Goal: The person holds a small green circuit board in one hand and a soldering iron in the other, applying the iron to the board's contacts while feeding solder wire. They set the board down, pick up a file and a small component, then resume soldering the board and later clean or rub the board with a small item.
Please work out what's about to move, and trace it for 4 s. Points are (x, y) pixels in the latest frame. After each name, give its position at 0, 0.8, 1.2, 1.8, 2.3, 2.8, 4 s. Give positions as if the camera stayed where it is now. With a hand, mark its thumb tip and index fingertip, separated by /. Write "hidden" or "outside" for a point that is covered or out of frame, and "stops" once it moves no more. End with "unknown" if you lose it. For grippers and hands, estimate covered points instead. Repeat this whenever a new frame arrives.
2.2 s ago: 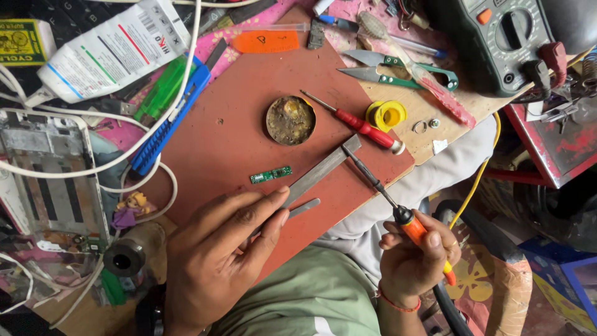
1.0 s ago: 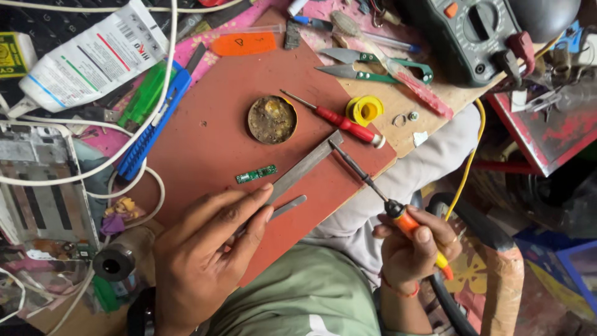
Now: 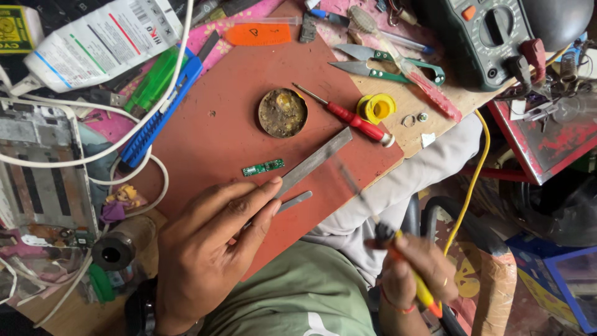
soldering iron with orange and yellow handle: (385, 233) (472, 255) (455, 232) (406, 226) (358, 181) (381, 214) (381, 209)
flat metal file: (293, 177) (227, 152) (206, 117) (210, 123) stops
left hand: (270, 205)/(271, 175) (204, 187)/(192, 163) (209, 167)/(187, 131) (252, 183)/(247, 166) (254, 183)/(250, 177) (249, 178)/(248, 165) (256, 179)/(260, 160)
right hand: (406, 261)/(405, 238) (493, 292)/(490, 264) (490, 259)/(462, 239) (438, 256)/(436, 225) (378, 209)/(377, 184) (404, 241)/(411, 214) (409, 223)/(405, 203)

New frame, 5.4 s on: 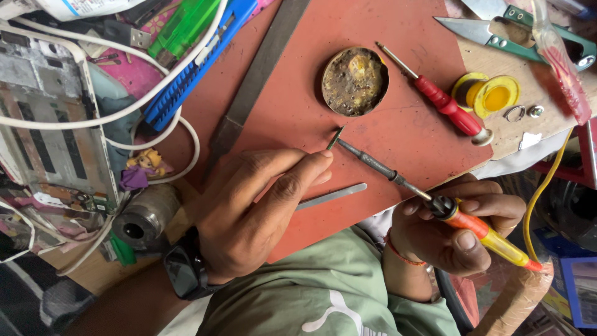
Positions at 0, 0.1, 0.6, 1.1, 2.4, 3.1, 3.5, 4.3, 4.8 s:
soldering iron with orange and yellow handle: (442, 207) (442, 207) (444, 201) (443, 202) (435, 215) stops
right hand: (479, 232)/(466, 202) (480, 232)/(467, 202) (482, 224)/(464, 199) (475, 222)/(471, 204) (466, 245)/(465, 224) (466, 245)/(467, 224) (460, 249)/(459, 232) (458, 250)/(467, 231) (457, 248)/(464, 228)

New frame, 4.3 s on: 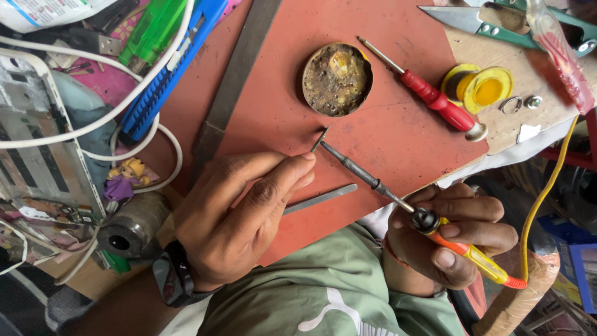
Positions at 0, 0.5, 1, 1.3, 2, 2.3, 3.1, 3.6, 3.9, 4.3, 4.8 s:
right hand: (452, 251)/(462, 229) (451, 248)/(459, 227) (453, 250)/(459, 227) (454, 251)/(461, 228) (455, 253)/(462, 228) (457, 251)/(464, 227) (459, 255)/(463, 228) (403, 219)/(463, 244) (392, 200)/(450, 261) (404, 206)/(451, 264) (390, 203)/(453, 264)

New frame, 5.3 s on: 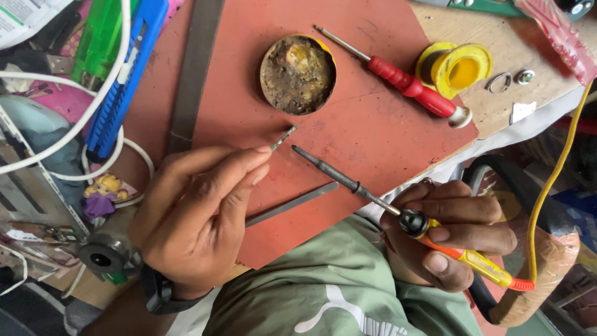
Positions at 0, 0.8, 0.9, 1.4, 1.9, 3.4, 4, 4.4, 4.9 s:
soldering iron with orange and yellow handle: (413, 222) (411, 219) (411, 217) (411, 213) (422, 204) (423, 207) (422, 206) stops
left hand: (251, 160)/(252, 141) (255, 159)/(248, 142) (256, 159)/(248, 141) (260, 163)/(256, 146) (255, 168)/(267, 149) (264, 168)/(266, 148) stops
right hand: (381, 195)/(436, 260) (372, 194)/(434, 257) (370, 192)/(432, 253) (375, 191)/(431, 249) (452, 232)/(452, 226) (460, 237)/(457, 206) (455, 236)/(449, 205) (453, 237)/(447, 205) (453, 239)/(446, 209)

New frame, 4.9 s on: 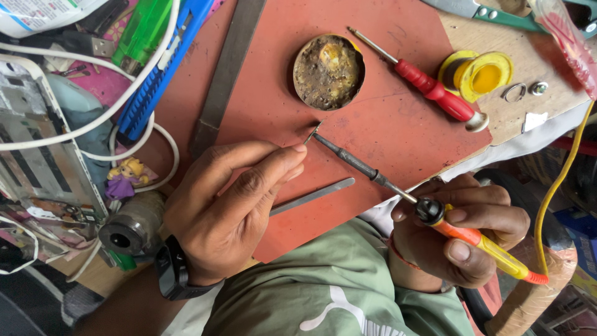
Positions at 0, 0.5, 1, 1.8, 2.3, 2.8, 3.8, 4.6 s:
soldering iron with orange and yellow handle: (429, 211) (429, 211) (432, 209) (460, 192) (473, 184) (468, 191) (470, 187) (465, 190)
right hand: (463, 241)/(457, 212) (464, 242)/(462, 213) (465, 240)/(459, 212) (522, 216)/(499, 187) (529, 211)/(517, 179) (521, 219)/(522, 187) (522, 217)/(524, 189) (520, 217)/(522, 184)

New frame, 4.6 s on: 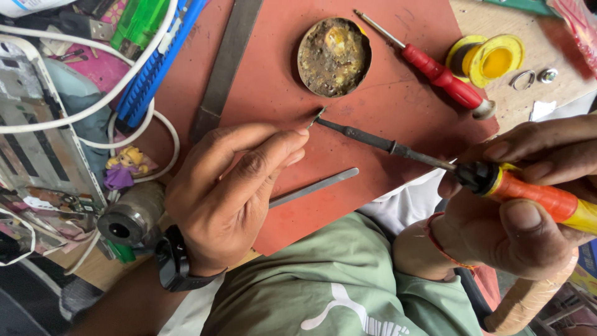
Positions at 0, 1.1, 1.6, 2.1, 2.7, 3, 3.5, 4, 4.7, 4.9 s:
soldering iron with orange and yellow handle: (478, 177) (477, 181) (480, 180) (483, 179) (525, 226) (546, 221) (492, 213) (479, 198) (464, 196) (470, 198)
small green circuit board: (314, 120) (315, 121) (314, 123) (315, 123) (310, 121) (309, 124) (310, 126) (311, 127) (314, 134) (314, 134)
left hand: (288, 147)/(294, 124) (287, 147)/(296, 125) (282, 150)/(296, 129) (282, 150)/(299, 128) (275, 141)/(287, 122) (283, 140)/(286, 121) (286, 144)/(289, 127) (290, 150)/(288, 130) (300, 152)/(287, 132) (297, 155)/(284, 136)
right hand: (538, 205)/(539, 171) (543, 207)/(533, 182) (551, 215)/(529, 189) (554, 212)/(543, 181) (589, 254)/(566, 210) outside/(560, 203) (559, 247)/(545, 216) (536, 223)/(526, 191) (522, 219)/(498, 192) (521, 217)/(515, 191)

